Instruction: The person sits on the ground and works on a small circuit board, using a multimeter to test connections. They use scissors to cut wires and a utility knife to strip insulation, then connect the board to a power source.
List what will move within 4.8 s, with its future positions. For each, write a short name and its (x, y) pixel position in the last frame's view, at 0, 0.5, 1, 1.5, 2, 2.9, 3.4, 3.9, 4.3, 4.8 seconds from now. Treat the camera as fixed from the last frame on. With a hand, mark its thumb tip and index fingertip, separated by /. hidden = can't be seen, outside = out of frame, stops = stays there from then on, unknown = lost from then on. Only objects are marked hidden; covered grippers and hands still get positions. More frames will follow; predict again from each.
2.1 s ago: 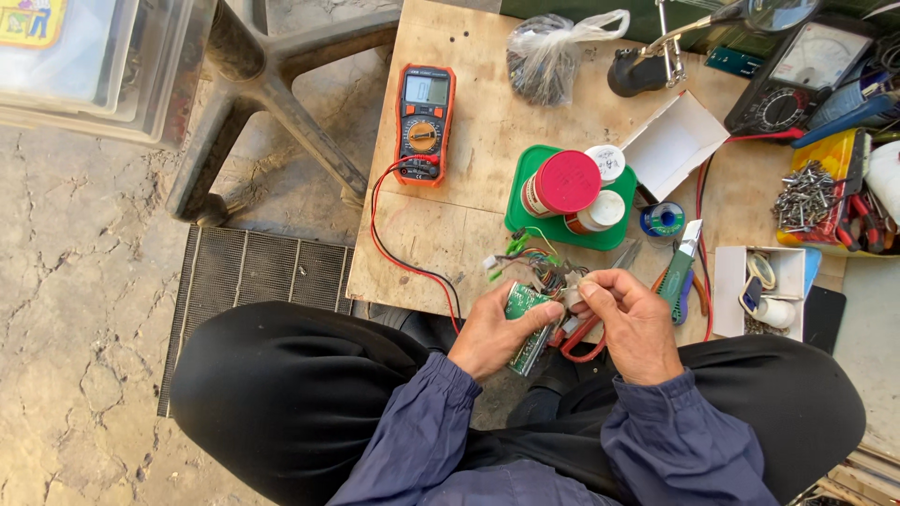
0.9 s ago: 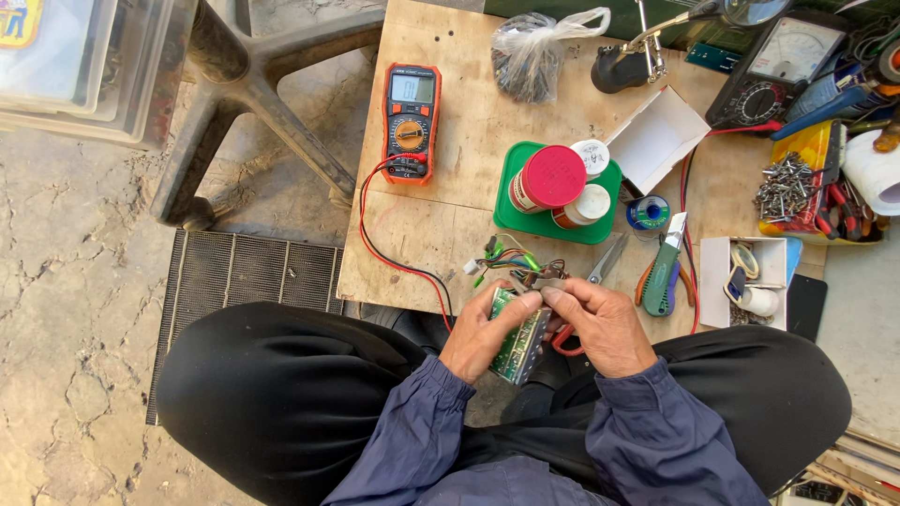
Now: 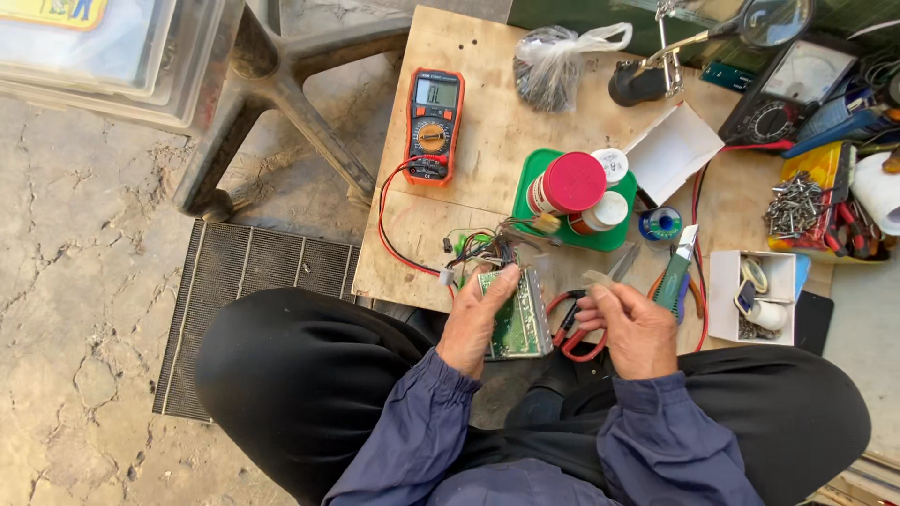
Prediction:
green circuit board with colored wires: (513, 313) (503, 284) (493, 293) (471, 269) (481, 270) (499, 262) (506, 269) (500, 267) (502, 283) (505, 284)
left hand: (523, 274)/(518, 264) (518, 292)/(503, 261) (496, 289)/(493, 288) (483, 277)/(479, 275) (490, 281)/(483, 257) (500, 284)/(496, 251) (513, 251)/(505, 246) (513, 250)/(503, 240) (505, 245)/(501, 242) (517, 246)/(508, 245)
right hand: (600, 286)/(590, 290) (526, 264)/(523, 258) (413, 136)/(435, 150) (474, 229)/(470, 225) (489, 243)/(480, 238) (529, 232)/(528, 226) (524, 233)/(524, 228) stops

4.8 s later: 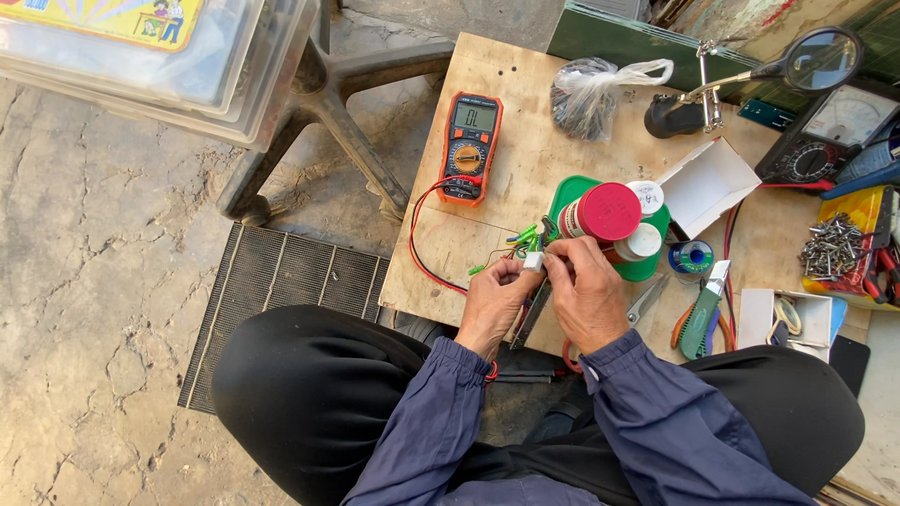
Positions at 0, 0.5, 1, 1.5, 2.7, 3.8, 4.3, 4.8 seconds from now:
green circuit board with colored wires: (530, 306) (536, 306) (545, 302) (527, 275) (540, 267) (481, 275) (589, 271) (620, 270)
left hand: (544, 269)/(534, 268) (552, 271)/(542, 267) (551, 252)/(534, 254) (528, 253)/(526, 261) (506, 271)/(497, 288) (503, 268)/(497, 281) (537, 260)/(533, 254) (593, 261)/(588, 252)
right hand: (550, 254)/(549, 250) (562, 259)/(560, 256) (556, 270)/(551, 272) (550, 273)/(544, 268) (510, 294)/(515, 300) (467, 189)/(464, 172) (587, 312)/(608, 233) (614, 312)/(627, 251)

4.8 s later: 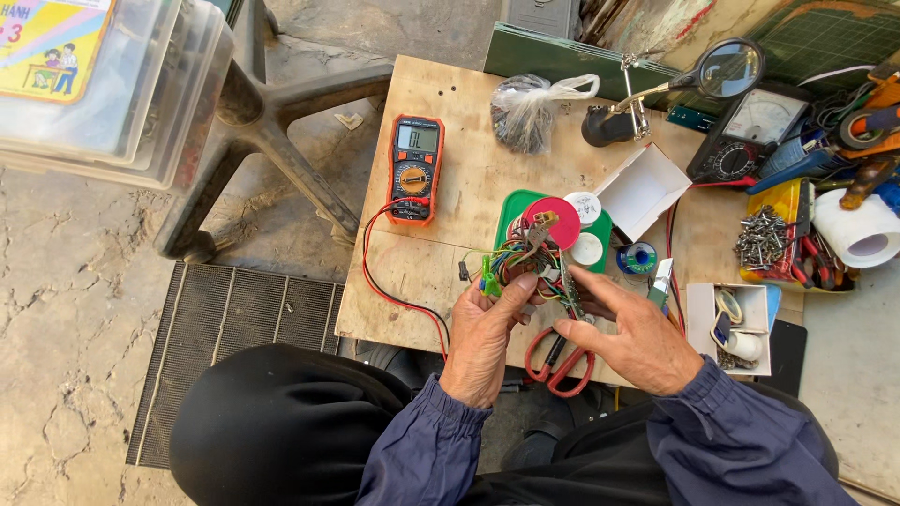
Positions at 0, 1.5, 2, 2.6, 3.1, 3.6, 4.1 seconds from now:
green circuit board with colored wires: (560, 284) (550, 287) (553, 291) (553, 287) (543, 276) (544, 313) (537, 309)
left hand: (532, 278)/(528, 268) (547, 288)/(547, 271) (577, 317)/(557, 279) (562, 287)/(550, 278) (549, 278)/(535, 278) (535, 271)/(535, 263) (519, 269)/(516, 256)
right hand: (558, 326)/(567, 263) (571, 282)/(574, 290) (579, 294)/(573, 286) (579, 298)/(580, 299) (539, 336)/(533, 347) (421, 284)/(408, 287) (566, 287)/(581, 277)

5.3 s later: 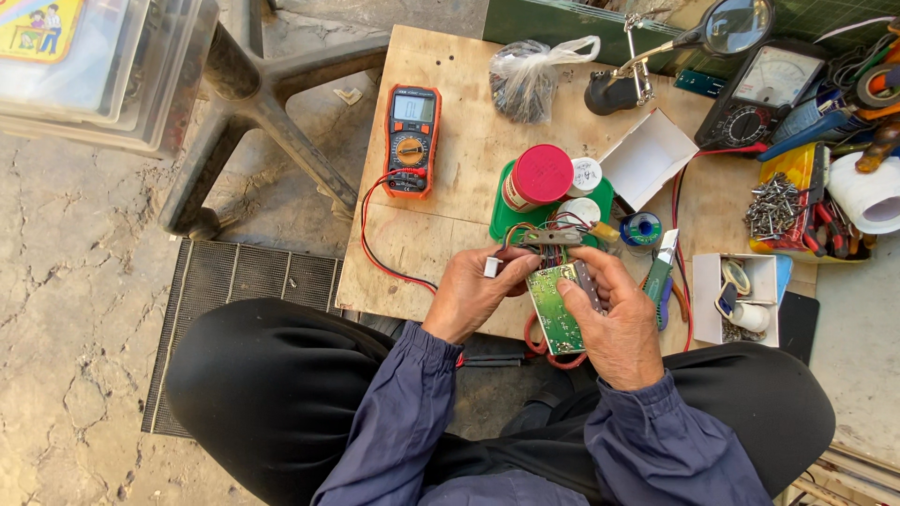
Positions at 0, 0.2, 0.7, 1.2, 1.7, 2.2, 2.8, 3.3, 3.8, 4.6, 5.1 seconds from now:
green circuit board with colored wires: (561, 308) (562, 311) (557, 311) (559, 310) (539, 301) (553, 298) (575, 293) (548, 309) (519, 324) (530, 330) (535, 319)
left hand: (537, 260)/(534, 255) (533, 258)/(534, 260) (531, 261)/(529, 257) (534, 259)/(530, 252) (512, 244)/(512, 244) (419, 219)/(414, 224) (534, 298)/(542, 279) (522, 265)/(525, 255) (510, 273)/(508, 271) (516, 286)/(513, 284) (511, 284)/(510, 281)
right hand: (561, 280)/(571, 249) (560, 285)/(571, 254) (554, 284)/(567, 256) (553, 284)/(567, 256) (558, 277)/(560, 257) (560, 287)/(531, 267) (582, 276)/(539, 272) (554, 279)/(529, 272) (516, 284)/(524, 262) (534, 281)/(530, 277) (551, 278)/(547, 272)

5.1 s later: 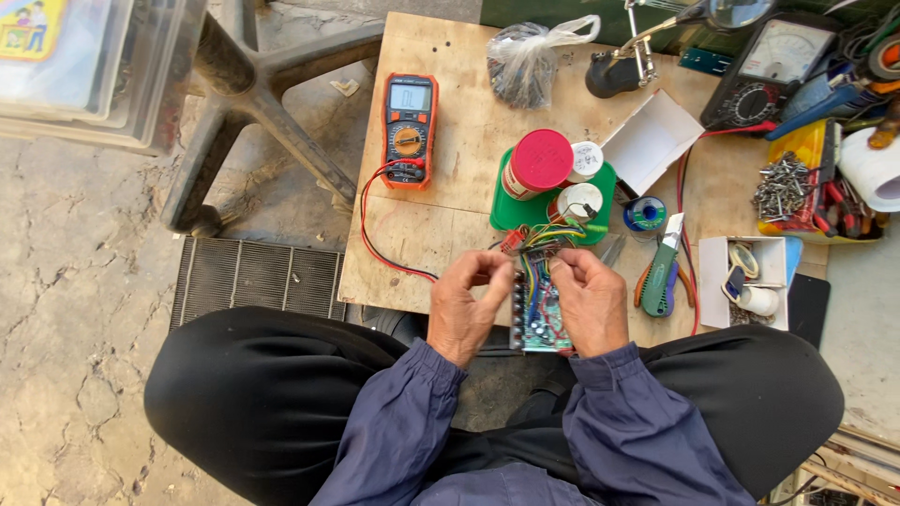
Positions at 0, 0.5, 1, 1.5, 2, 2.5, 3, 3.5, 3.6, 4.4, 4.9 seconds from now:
green circuit board with colored wires: (540, 305) (534, 312) (533, 306) (518, 272) (496, 253) (498, 254) (495, 262) (499, 260) (499, 261) (516, 324) (518, 342)
left hand: (515, 271)/(514, 267) (530, 276)/(527, 261) (523, 266)/(516, 263) (540, 261)/(518, 232) (524, 257)/(505, 231) (523, 266)/(498, 231) (511, 266)/(502, 237) (511, 260)/(506, 228) (511, 259)/(503, 224) (528, 274)/(521, 243) (536, 289)/(539, 264)
right hand: (557, 264)/(553, 258) (547, 268)/(545, 257) (551, 264)/(548, 255) (545, 264)/(542, 241) (575, 259)/(578, 228) (589, 257)/(584, 242) (553, 269)/(558, 244) (557, 266)/(563, 248) (561, 264)/(566, 248) (575, 264)/(570, 240) (580, 257)/(595, 236)

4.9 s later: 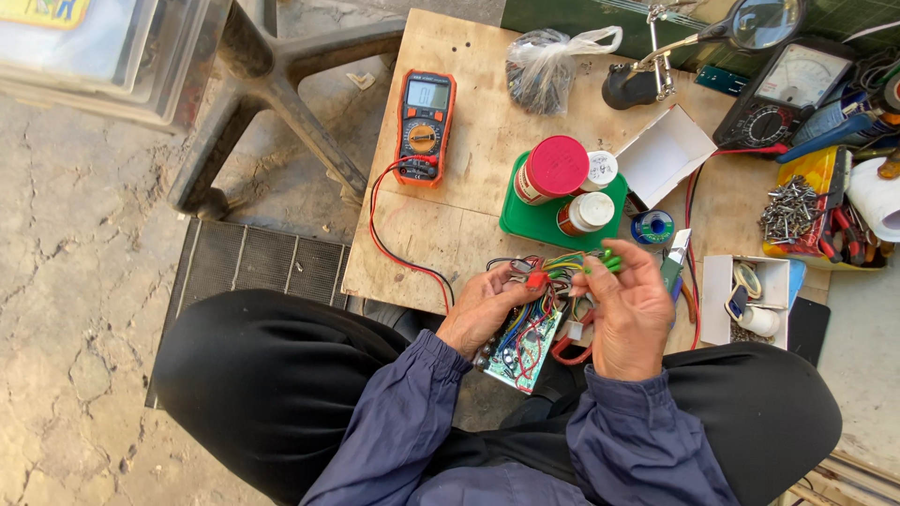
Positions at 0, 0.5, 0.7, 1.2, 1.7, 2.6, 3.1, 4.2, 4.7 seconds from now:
green circuit board with colored wires: (523, 344) (521, 318) (552, 223) (591, 102) (627, 68) (540, 190) (534, 189) (545, 282) (549, 282)
left hand: (545, 293)/(548, 269) (554, 259)/(533, 227) (575, 204)/(561, 140) (608, 112)/(588, 18) (635, 74)/(629, 58) (546, 179)/(543, 173) (539, 174)/(541, 172) (496, 266)/(517, 272) (497, 268)/(521, 275)
right hand: (591, 264)/(607, 244) (596, 210)/(620, 203) (670, 116)/(687, 111) (739, 85)/(744, 81) (734, 145)/(710, 182) (630, 257)/(621, 284) (625, 246)/(612, 280) (657, 287)/(648, 315) (651, 284)/(644, 316)

